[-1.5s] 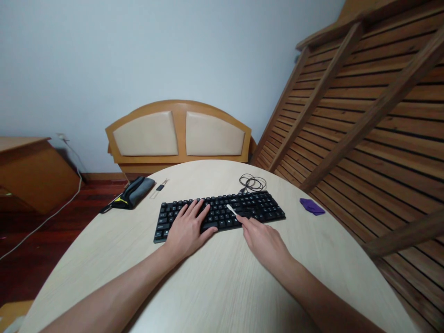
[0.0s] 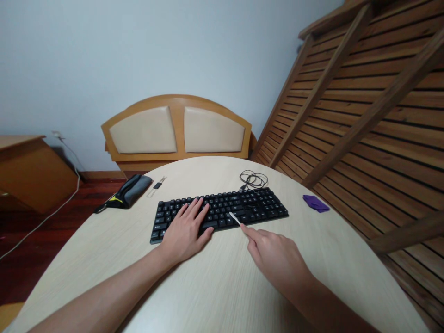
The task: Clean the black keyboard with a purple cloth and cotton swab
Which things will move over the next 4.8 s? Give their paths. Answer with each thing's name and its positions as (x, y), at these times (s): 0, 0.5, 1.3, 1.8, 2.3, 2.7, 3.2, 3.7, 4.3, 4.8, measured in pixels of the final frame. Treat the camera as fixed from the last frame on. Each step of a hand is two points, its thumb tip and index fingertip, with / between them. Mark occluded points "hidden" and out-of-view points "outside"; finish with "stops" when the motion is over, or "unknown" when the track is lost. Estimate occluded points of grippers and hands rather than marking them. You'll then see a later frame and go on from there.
small white cleaning brush: (237, 221) (240, 228) (237, 223) (229, 225) (225, 212) (227, 214) (227, 218) (227, 220) (228, 211) (232, 212)
right hand: (254, 238)/(241, 226) (258, 249)/(245, 234) (257, 245)/(243, 228) (247, 249)/(233, 230) (245, 228)/(227, 213) (240, 229)/(228, 214) (246, 238)/(229, 216) (247, 240)/(228, 217) (237, 223)/(228, 208) (234, 218)/(229, 208)

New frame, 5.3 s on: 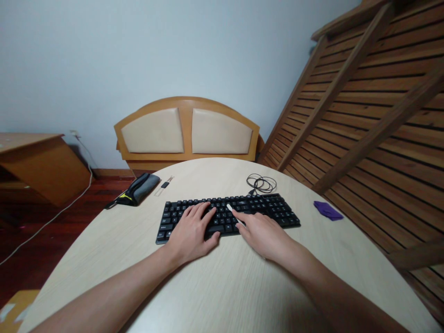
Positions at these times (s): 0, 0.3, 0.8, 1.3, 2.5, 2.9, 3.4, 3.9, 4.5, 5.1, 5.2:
small white cleaning brush: (235, 214) (236, 215) (241, 213) (237, 208) (246, 209) (246, 209) (247, 215) (252, 220) (235, 208) stops
black keyboard: (228, 216) (228, 216) (228, 216) (229, 218) (233, 223) stops
left hand: (217, 232)/(216, 209) (217, 232)/(216, 209) (217, 232)/(217, 209) (217, 234)/(217, 210) (221, 240)/(220, 214) stops
right hand: (240, 224)/(233, 211) (241, 225)/(234, 212) (246, 223)/(239, 211) (242, 218)/(235, 205) (245, 213)/(240, 204) (246, 213)/(241, 204) (253, 222)/(244, 215) (265, 232)/(255, 228) (239, 215)/(233, 204) (245, 216)/(238, 208) (244, 214)/(237, 208)

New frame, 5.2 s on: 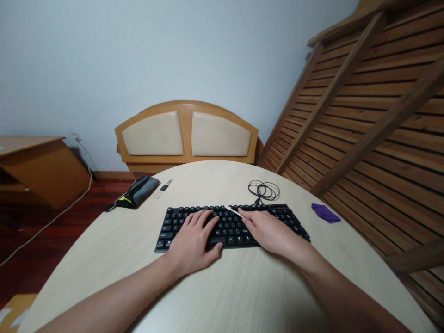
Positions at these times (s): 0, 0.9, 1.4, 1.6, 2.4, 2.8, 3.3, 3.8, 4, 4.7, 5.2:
small white cleaning brush: (235, 212) (233, 211) (232, 211) (233, 211) (232, 212) (236, 217) (240, 223) (230, 216) (228, 217) (223, 211) (228, 220)
right hand: (242, 217)/(235, 211) (238, 216)/(230, 218) (240, 219)/(232, 214) (242, 219)/(234, 212) (244, 220)/(237, 214) (248, 225)/(239, 220) (253, 234)/(245, 227) (240, 229)/(235, 219) (238, 231)/(232, 220) (234, 228)/(227, 209) (249, 241)/(235, 222)

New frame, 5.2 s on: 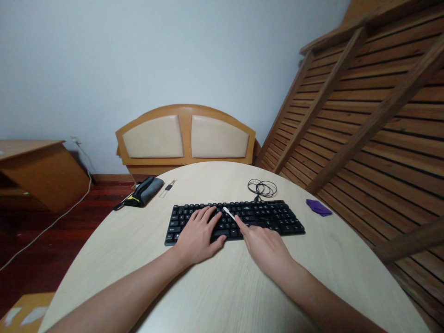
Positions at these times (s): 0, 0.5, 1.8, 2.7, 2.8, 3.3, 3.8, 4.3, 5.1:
small white cleaning brush: (231, 216) (238, 218) (239, 226) (244, 236) (245, 237) (244, 237) (243, 238) (242, 238) (236, 239)
right hand: (251, 233)/(237, 217) (257, 233)/(245, 222) (258, 243)/(246, 232) (268, 257)/(253, 243) (269, 260)/(253, 245) (266, 263)/(251, 243) (264, 263)/(249, 244) (266, 267)/(247, 245) (257, 265)/(240, 245)

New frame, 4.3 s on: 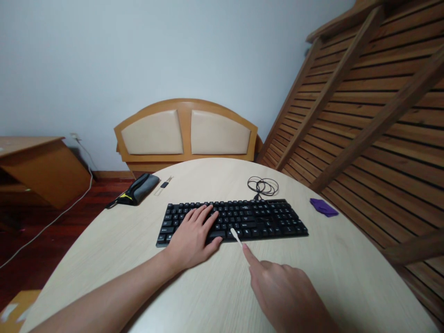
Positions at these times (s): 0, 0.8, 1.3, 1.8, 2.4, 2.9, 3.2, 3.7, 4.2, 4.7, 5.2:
small white cleaning brush: (239, 240) (232, 240) (232, 241) (231, 241) (232, 240) (232, 240) (232, 242) (232, 241) (229, 238) (227, 230) (229, 234)
right hand: (263, 272)/(244, 247) (254, 269)/(237, 247) (256, 270)/(238, 247) (254, 268)/(238, 246) (254, 272)/(237, 248) (252, 270)/(236, 248) (253, 273)/(238, 251) (252, 270)/(236, 248) (255, 264)/(235, 243) (252, 254)/(234, 235) (253, 257)/(236, 243)

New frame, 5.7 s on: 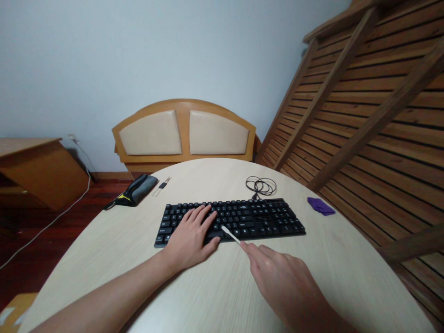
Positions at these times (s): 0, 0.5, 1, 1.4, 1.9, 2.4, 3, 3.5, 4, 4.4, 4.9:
small white cleaning brush: (232, 236) (231, 230) (228, 227) (227, 224) (223, 219) (218, 214) (217, 210) (217, 208) (219, 205) (219, 206) (224, 211)
left hand: (217, 238)/(217, 212) (217, 238)/(217, 212) (217, 237)/(217, 212) (218, 238)/(217, 215) (208, 237)/(200, 213) unknown
right hand: (258, 257)/(243, 244) (252, 252)/(237, 237) (249, 252)/(233, 233) (246, 248)/(232, 230) (240, 241)/(227, 223) (232, 232)/(221, 218) (230, 226)/(218, 214) (227, 224)/(217, 210) (229, 219)/(222, 208) (228, 221)/(222, 211) (236, 227)/(225, 218)

